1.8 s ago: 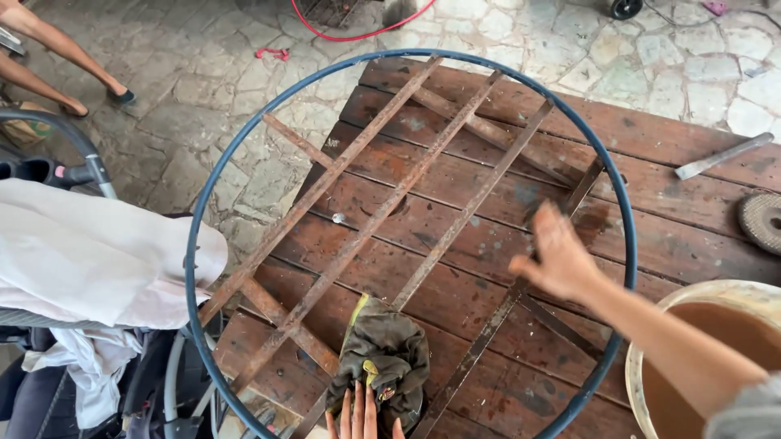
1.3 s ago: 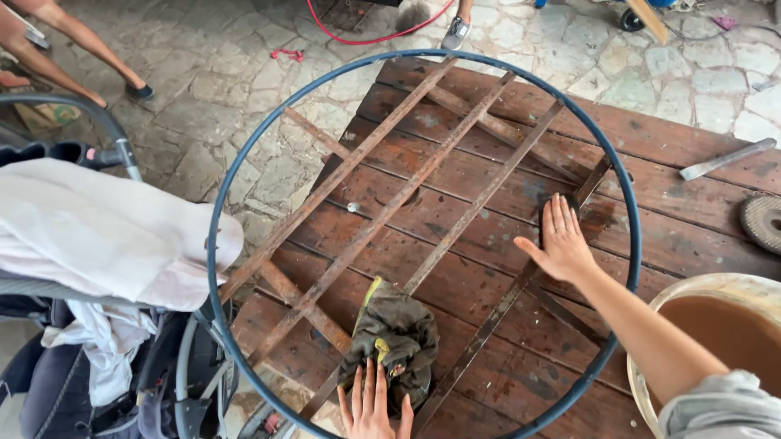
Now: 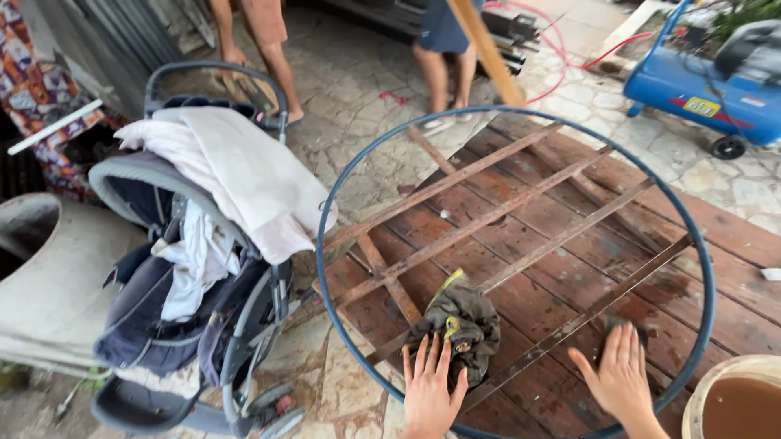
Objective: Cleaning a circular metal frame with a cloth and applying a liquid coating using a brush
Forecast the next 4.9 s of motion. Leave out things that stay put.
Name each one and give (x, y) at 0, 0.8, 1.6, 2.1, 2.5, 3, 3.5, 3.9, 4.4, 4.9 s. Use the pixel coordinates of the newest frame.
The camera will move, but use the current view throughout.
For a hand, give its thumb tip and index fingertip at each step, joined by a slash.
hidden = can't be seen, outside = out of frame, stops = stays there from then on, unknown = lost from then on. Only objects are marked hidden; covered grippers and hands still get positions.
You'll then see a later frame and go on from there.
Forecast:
right hand: (571, 352)/(620, 327) (572, 322)/(623, 314) (569, 322)/(628, 316) (563, 323)/(625, 317) (565, 314)/(624, 310) (560, 328)/(617, 320) (562, 326)/(623, 315) (559, 323)/(619, 315) (556, 339)/(612, 326) (570, 328)/(623, 320)

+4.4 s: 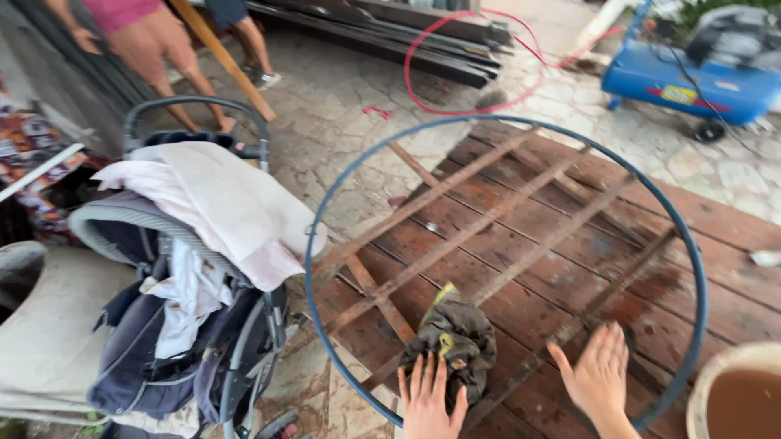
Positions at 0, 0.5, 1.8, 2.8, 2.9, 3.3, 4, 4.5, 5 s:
black sandpaper sheet: (611, 339) (614, 334) (610, 267) (634, 244) (625, 264) (667, 232) (555, 339) (529, 360) (535, 354)
right hand: (551, 346)/(606, 328) (564, 335)/(616, 321) (562, 281)/(605, 261) (589, 243)/(634, 237) (579, 272)/(619, 258) (613, 229)/(664, 223) (507, 366)/(550, 330) (504, 380)/(514, 352) (484, 386)/(526, 342)

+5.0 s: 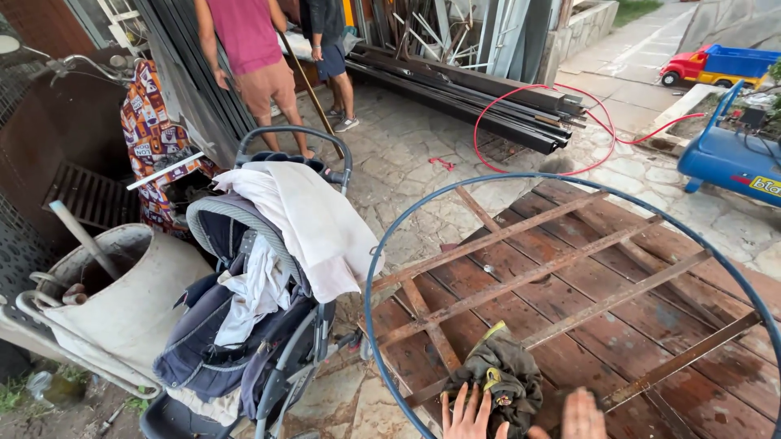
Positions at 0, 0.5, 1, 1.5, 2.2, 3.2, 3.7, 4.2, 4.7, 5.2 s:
dark olive cloth with yellow trim: (500, 378) (500, 378) (500, 378) (500, 378) (500, 378) (500, 384) (417, 363) stops
black sandpaper sheet: (581, 404) (586, 401) (580, 411) (560, 416) (617, 377) (569, 419) outside (546, 424) outside outside
left hand: (511, 415)/(491, 387) (507, 419)/(489, 389) (506, 419)/(489, 392) (502, 418)/(488, 392) (499, 416)/(486, 387) (494, 386)/(487, 372) (425, 373)/(409, 361) stops
right hand: (524, 427)/(573, 389) (534, 423)/(579, 388) outside/(571, 396) outside/(542, 406) (573, 401)/(606, 364) outside/(554, 408) outside outside/(526, 415) outside outside

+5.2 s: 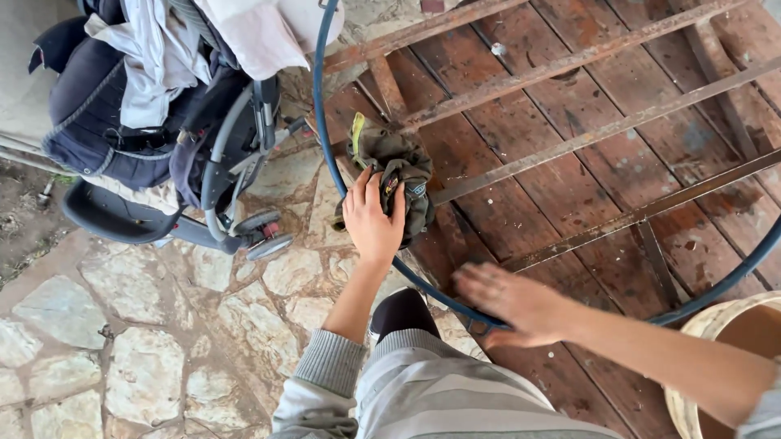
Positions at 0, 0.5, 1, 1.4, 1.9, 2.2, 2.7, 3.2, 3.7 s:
dark olive cloth with yellow trim: (390, 174) (390, 173) (395, 174) (393, 174) (398, 178) (395, 180) (399, 176) (409, 180) (491, 245)
black sandpaper sheet: (472, 278) hidden hidden hidden hidden hidden (601, 220) (730, 303) outside
left hand: (402, 186)/(382, 175) (406, 185)/(384, 176) (405, 182)/(384, 171) (405, 183)/(384, 173) (409, 181)/(386, 172) (407, 186)/(387, 175) (411, 180)/(389, 169) (414, 188)/(391, 176) (491, 241)/(473, 218)
right hand: (482, 350)/(457, 289) (499, 326)/(487, 258) (553, 260)/(587, 208) (570, 232)/(611, 192) (592, 222)/(642, 184) (542, 259)/(582, 209) (580, 252)/(587, 208) (769, 332)/(763, 281) (743, 397)/outside

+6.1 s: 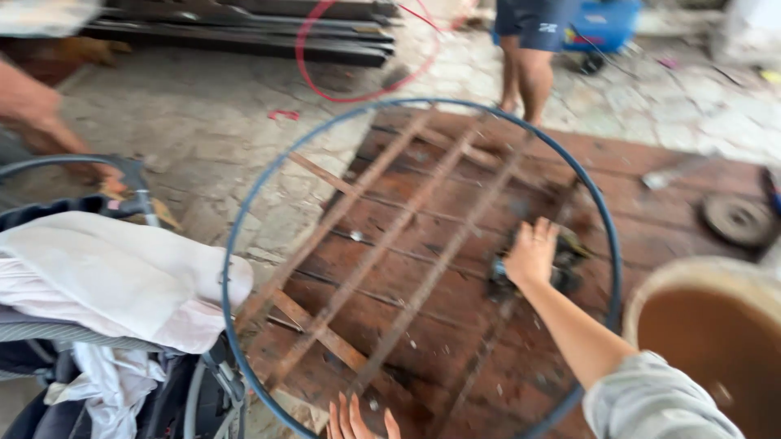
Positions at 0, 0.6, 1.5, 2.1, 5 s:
dark olive cloth with yellow trim: (541, 260) (497, 348) (456, 408) (504, 315) hidden
left hand: (384, 401)/(352, 396) (382, 411)/(351, 398) (378, 425)/(350, 404) (384, 420)/(352, 404) (383, 410)/(358, 399)
right hand: (506, 258)/(525, 223) (495, 308)/(505, 277) outside/(399, 424) (493, 311)/(483, 281) unknown

